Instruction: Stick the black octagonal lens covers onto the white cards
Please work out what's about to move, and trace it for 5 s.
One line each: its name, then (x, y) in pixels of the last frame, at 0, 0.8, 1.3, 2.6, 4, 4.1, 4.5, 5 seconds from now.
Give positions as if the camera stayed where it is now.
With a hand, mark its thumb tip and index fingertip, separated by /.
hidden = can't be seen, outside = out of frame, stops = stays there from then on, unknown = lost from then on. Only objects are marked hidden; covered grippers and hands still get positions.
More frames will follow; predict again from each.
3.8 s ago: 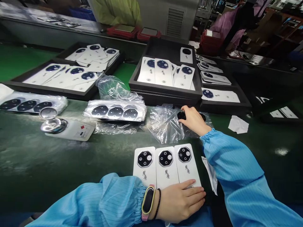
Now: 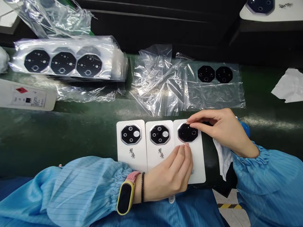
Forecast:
white card with octagonal camera frame: (191, 153) (191, 152) (192, 152) (190, 149) (191, 152) (191, 152) (191, 154) (196, 163)
black octagonal lens cover: (188, 132) (188, 132) (188, 132) (186, 131) (187, 132) (187, 131) (187, 133) (194, 145)
left hand: (189, 166)/(191, 151) (189, 167)/(191, 151) (188, 167)/(191, 150) (185, 163)/(190, 150) (188, 167)/(190, 150) (189, 168)/(191, 150) (188, 170)/(190, 152) (188, 171)/(195, 162)
right hand: (189, 122)/(185, 123) (189, 122)/(184, 124) (191, 122)/(185, 128) (193, 123)/(186, 130) (204, 122)/(192, 131) (202, 123)/(192, 132) (206, 121)/(192, 126) (211, 136)/(213, 133)

